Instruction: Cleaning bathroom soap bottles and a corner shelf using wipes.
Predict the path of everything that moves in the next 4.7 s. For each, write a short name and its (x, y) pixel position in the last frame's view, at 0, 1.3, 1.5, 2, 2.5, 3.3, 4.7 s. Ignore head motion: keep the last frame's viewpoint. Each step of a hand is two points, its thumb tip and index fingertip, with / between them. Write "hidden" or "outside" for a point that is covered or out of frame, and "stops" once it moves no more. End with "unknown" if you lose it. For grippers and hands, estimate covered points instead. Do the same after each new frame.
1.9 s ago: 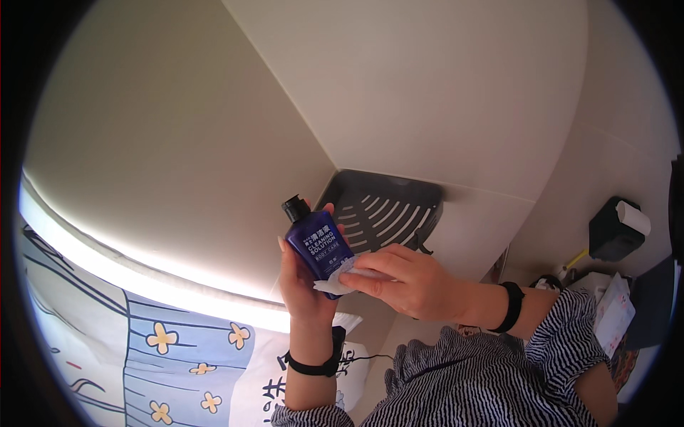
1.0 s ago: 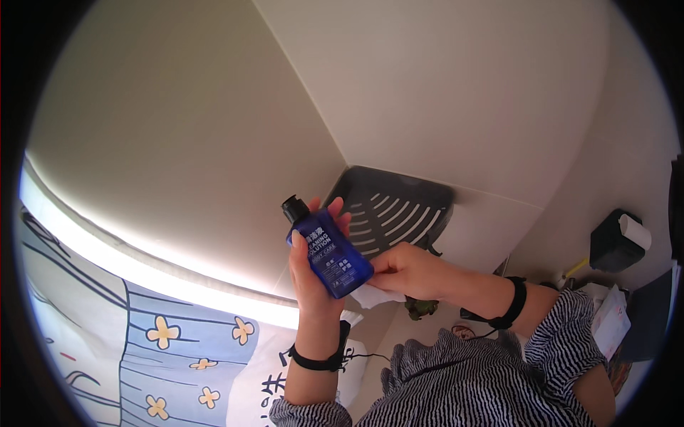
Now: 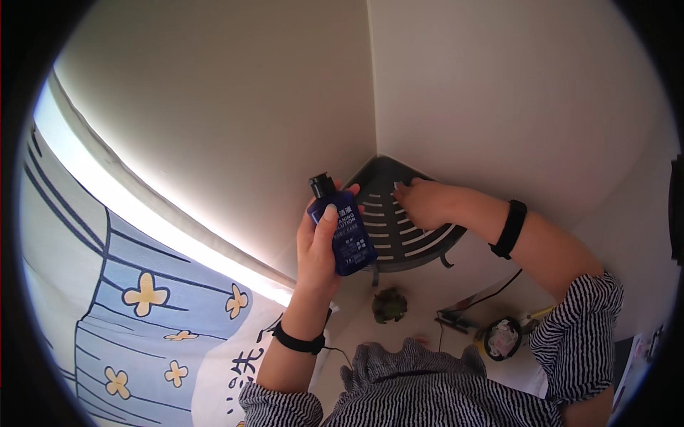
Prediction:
blue bottle with black cap: (343, 227) (347, 229) (348, 228) (350, 229) (349, 228) (347, 228) (385, 164)
white wipe: (401, 190) (419, 210) (422, 214) (391, 179) (391, 232) hidden (412, 244)
left hand: (328, 204)/(336, 183) (334, 202)/(345, 184) (338, 203)/(346, 183) (345, 206)/(350, 185) (339, 203)/(345, 185) (337, 201)/(345, 183) (322, 208)/(321, 178)
right hand: (413, 218)/(400, 194) (459, 215)/(457, 216) (436, 207)/(426, 199) (416, 210)/(398, 188) (402, 255)/(380, 240) (371, 244)/(353, 219) (385, 173)/(384, 141)

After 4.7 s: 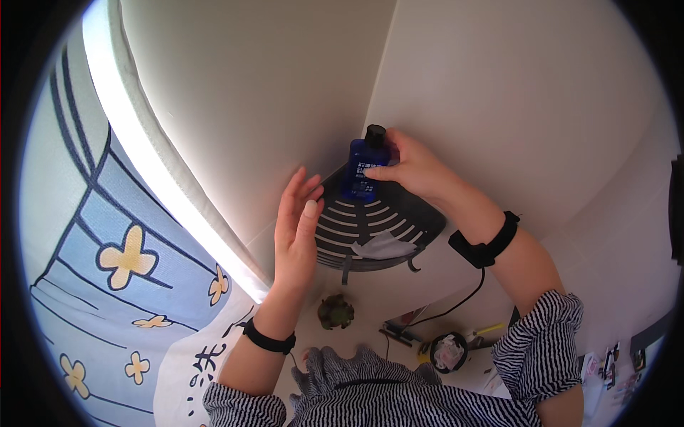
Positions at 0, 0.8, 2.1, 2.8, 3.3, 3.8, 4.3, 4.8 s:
white wipe: (383, 247) (383, 247) (387, 232) (371, 237) (330, 212) (327, 225) (385, 253) (411, 224)
left hand: (305, 199)/(303, 170) (324, 208)/(316, 180) (312, 252)/(321, 242) (316, 254)/(323, 242) (318, 255)/(323, 242) (314, 254)/(320, 236) stops
right hand: (365, 176)/(366, 146) (389, 213)/(382, 194) (419, 236)/(387, 247) (395, 255)/(371, 244) (347, 244)/(329, 219) (347, 258)/(323, 263) (412, 250)/(392, 260) (430, 220)/(419, 224)

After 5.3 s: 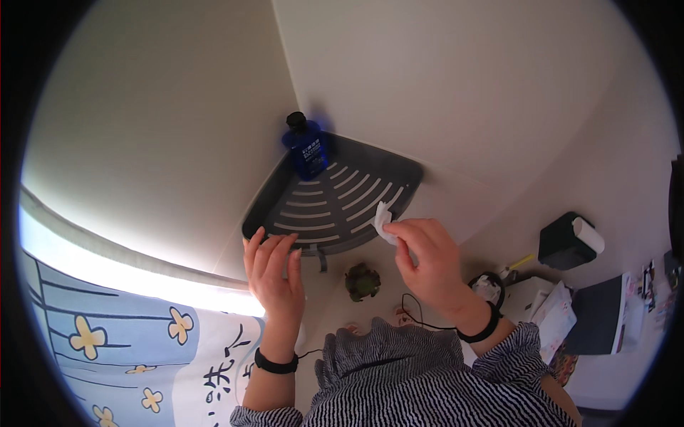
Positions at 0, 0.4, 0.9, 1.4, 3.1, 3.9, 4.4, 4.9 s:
white wipe: (384, 221) (326, 251) (357, 241) (393, 230) (375, 243) (327, 248) (316, 283) (298, 241)
left hand: (290, 252)/(291, 239) (289, 253)/(288, 239) (287, 254)/(282, 238) (309, 260)/(296, 229) (378, 256)/(391, 213) (307, 268)/(310, 235) (308, 293)/(304, 277) (290, 267)/(294, 248)
right hand: (400, 242)/(389, 229) (335, 267)/(334, 253) (353, 258)/(357, 249) (393, 246)/(397, 236) (383, 241)/(386, 238) (338, 256)/(341, 252) (322, 289)/(319, 276) (339, 308)/(328, 296)

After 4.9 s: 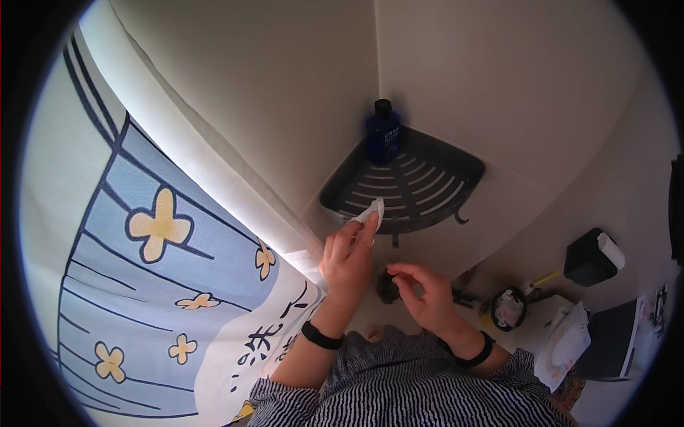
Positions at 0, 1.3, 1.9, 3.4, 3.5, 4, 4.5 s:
white wipe: (370, 212) (372, 292) (376, 264) (452, 201) (452, 209) (425, 222) (395, 235)
left hand: (356, 237)/(368, 216) (381, 306)/(374, 290) (401, 333)/(373, 301) (399, 258)/(397, 209) stops
right hand: (398, 281)/(391, 267) (386, 314)/(374, 296) (391, 260)/(380, 253) (463, 193)/(454, 180) (469, 199)/(456, 187) (424, 189)/(413, 179) (399, 213)/(383, 208)

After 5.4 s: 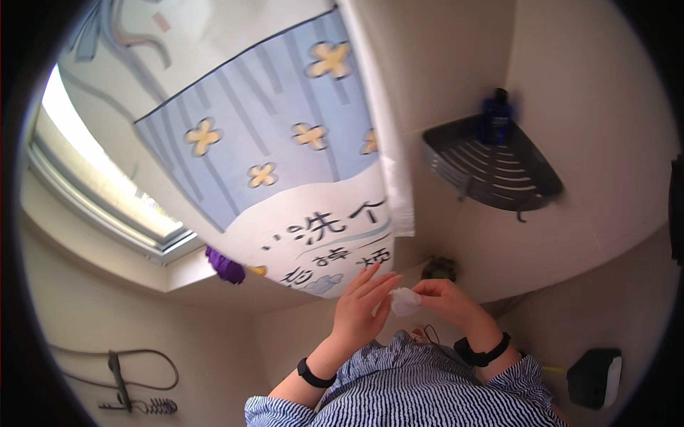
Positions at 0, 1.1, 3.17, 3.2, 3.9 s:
white wipe: (405, 301) (262, 219) (585, 257) (605, 237) (557, 105)
white pump bottle with pink label: hidden (218, 235) (423, 290) (444, 272) (494, 119)
cream pump bottle with green sticker: hidden (245, 222) (527, 224) (540, 208) (533, 129)
left hand: (388, 296)/(400, 277) (221, 232)/(204, 216) (428, 325)/(440, 256) (449, 308)/(456, 229) (506, 86)/(487, 74)
right hand: (413, 299)/(403, 295) (242, 225)/(262, 194) (518, 251)/(546, 207) (541, 229)/(566, 188) (533, 96)/(549, 93)

